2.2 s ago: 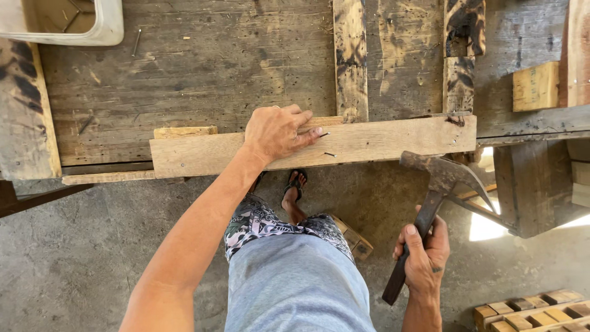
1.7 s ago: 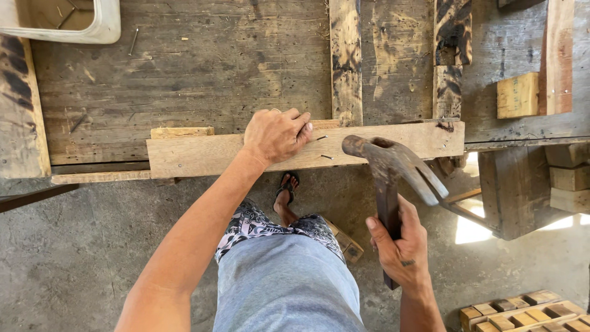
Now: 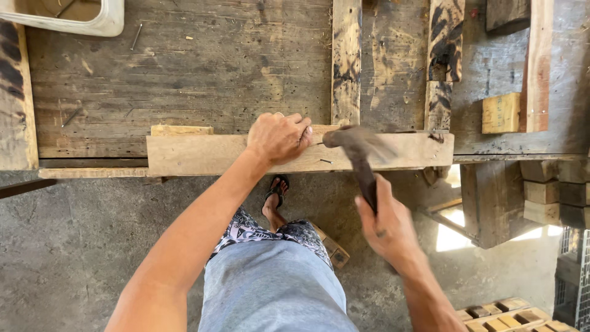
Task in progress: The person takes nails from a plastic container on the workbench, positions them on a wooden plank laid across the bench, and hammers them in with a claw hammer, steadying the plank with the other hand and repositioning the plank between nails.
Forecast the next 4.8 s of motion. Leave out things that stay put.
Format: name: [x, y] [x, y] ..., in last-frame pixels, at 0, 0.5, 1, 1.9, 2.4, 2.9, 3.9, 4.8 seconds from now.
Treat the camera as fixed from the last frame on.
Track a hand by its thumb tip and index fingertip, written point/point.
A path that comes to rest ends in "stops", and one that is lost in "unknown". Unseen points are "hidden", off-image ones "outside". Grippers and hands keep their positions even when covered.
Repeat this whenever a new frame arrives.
claw hammer: [363, 171] [383, 180] [396, 202] [357, 180] [375, 183] [381, 187] [371, 176] [520, 263]
right hand: [368, 194]/[377, 184] [369, 207]/[382, 185] [382, 224]/[388, 207] [353, 208]/[369, 182] [364, 212]/[380, 187] [367, 217]/[379, 195] [359, 204]/[374, 181] [438, 259]/[430, 247]

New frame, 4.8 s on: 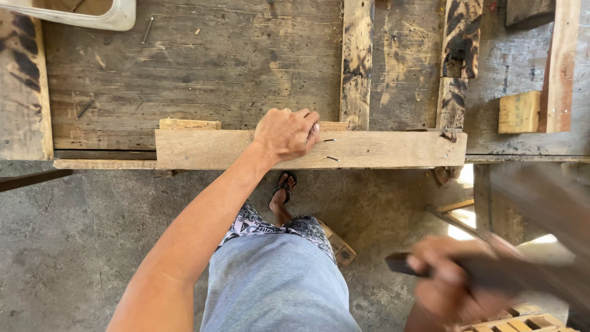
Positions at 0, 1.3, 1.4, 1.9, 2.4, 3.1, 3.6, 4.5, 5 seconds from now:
claw hammer: [525, 267] [447, 193] [367, 177] [444, 175] [460, 180] [361, 181] [513, 329] [405, 165] [373, 163]
long pale wooden plank: [310, 149] [309, 149] [310, 148] [296, 147] [302, 152] [308, 148] stops
left hand: [316, 125]/[308, 125] [313, 122]/[308, 120] [312, 124]/[305, 123] [292, 119]/[279, 128] [285, 127]/[272, 137] stops
right hand: [440, 260]/[433, 247] [405, 222]/[414, 206] [366, 207]/[379, 188] [423, 189]/[438, 179] [437, 191]/[448, 186] [354, 203]/[364, 200] [437, 241]/[452, 231] [383, 196]/[391, 190] [360, 188]/[370, 187]

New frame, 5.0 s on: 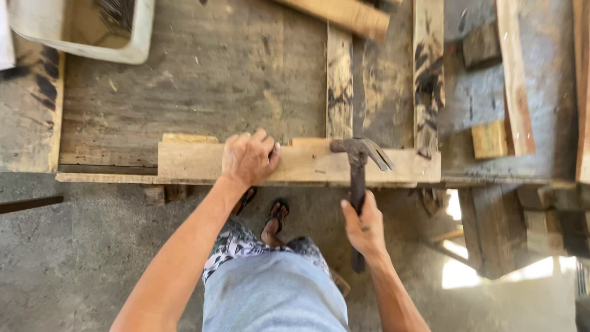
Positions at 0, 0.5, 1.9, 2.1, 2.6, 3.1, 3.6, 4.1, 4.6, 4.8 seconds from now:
claw hammer: [358, 180] [482, 285] [366, 176] [498, 184] [348, 171] [344, 176] [355, 201] [401, 150] [344, 124] [359, 105]
right hand: [346, 203]/[356, 203] [393, 224]/[404, 212] [360, 209]/[372, 203] [434, 224]/[440, 213] [345, 203]/[358, 201] [334, 201]/[342, 200] [346, 228]/[355, 227] [382, 178]/[390, 178] [352, 143]/[360, 136] [358, 135]/[366, 127]

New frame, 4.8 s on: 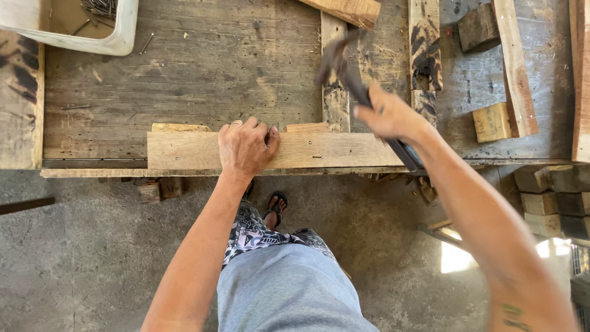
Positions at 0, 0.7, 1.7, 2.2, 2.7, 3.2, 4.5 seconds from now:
claw hammer: [356, 88] [350, 118] [381, 70] [409, 166] [373, 138] [378, 154] [404, 152]
steel nail: [317, 157] [317, 157] [317, 157] [317, 157] hidden hidden [346, 145]
left hand: [273, 127]/[261, 140] [274, 131]/[263, 141] [273, 130]/[261, 142] [273, 131]/[261, 141] [280, 129]/[270, 138] [278, 127]/[266, 139] [337, 151]/[341, 141]
right hand: [355, 119]/[363, 111] [356, 140]/[364, 136] [376, 99]/[382, 100] [414, 176]/[417, 168] [358, 161]/[356, 148] [379, 159]/[383, 162] [444, 160]/[411, 144]

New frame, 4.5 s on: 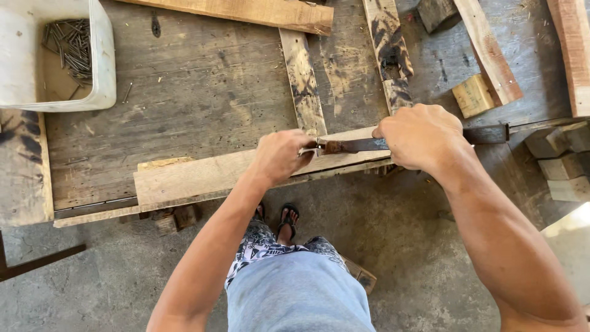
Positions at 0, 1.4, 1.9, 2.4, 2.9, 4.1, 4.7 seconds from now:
claw hammer: [369, 145] [319, 111] [301, 122] [376, 142] [393, 204] [367, 203] [391, 182]
steel nail: [309, 149] [247, 149] [248, 147] [265, 151] [286, 165] stops
left hand: [309, 156]/[311, 145] [243, 153]/[240, 154] [242, 154]/[242, 154] [268, 157]/[266, 151] [287, 169]/[287, 163] [257, 148]/[248, 159] [255, 146]/[248, 161]
right hand: [407, 145]/[375, 136] [333, 121]/[331, 108] [313, 133]/[312, 117] [363, 173]/[366, 161] [369, 235]/[376, 219] [352, 235]/[364, 217] [374, 215]/[382, 195]

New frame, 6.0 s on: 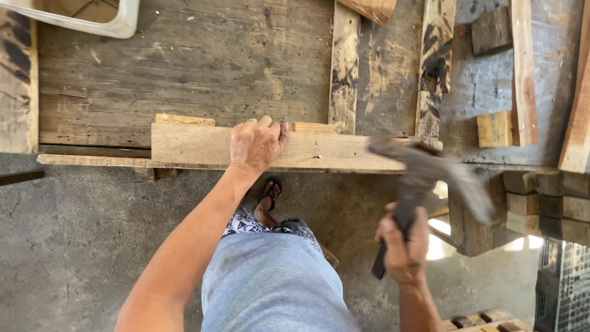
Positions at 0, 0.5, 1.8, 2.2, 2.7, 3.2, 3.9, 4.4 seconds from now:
claw hammer: [412, 192] [392, 196] [398, 211] [461, 236] [365, 195] [343, 190] [345, 197] [357, 199]
left hand: [285, 123]/[272, 136] [285, 123]/[270, 138] [299, 132]/[270, 145] [296, 127]/[269, 145] [296, 126]/[271, 144] [296, 125]/[273, 144] stops
right hand: [389, 220]/[391, 211] [366, 214]/[376, 203] [376, 232]/[375, 223] [422, 254]/[428, 237] [357, 219]/[362, 217] [354, 218]/[368, 214] [339, 214]/[350, 215] [356, 215]/[376, 204]

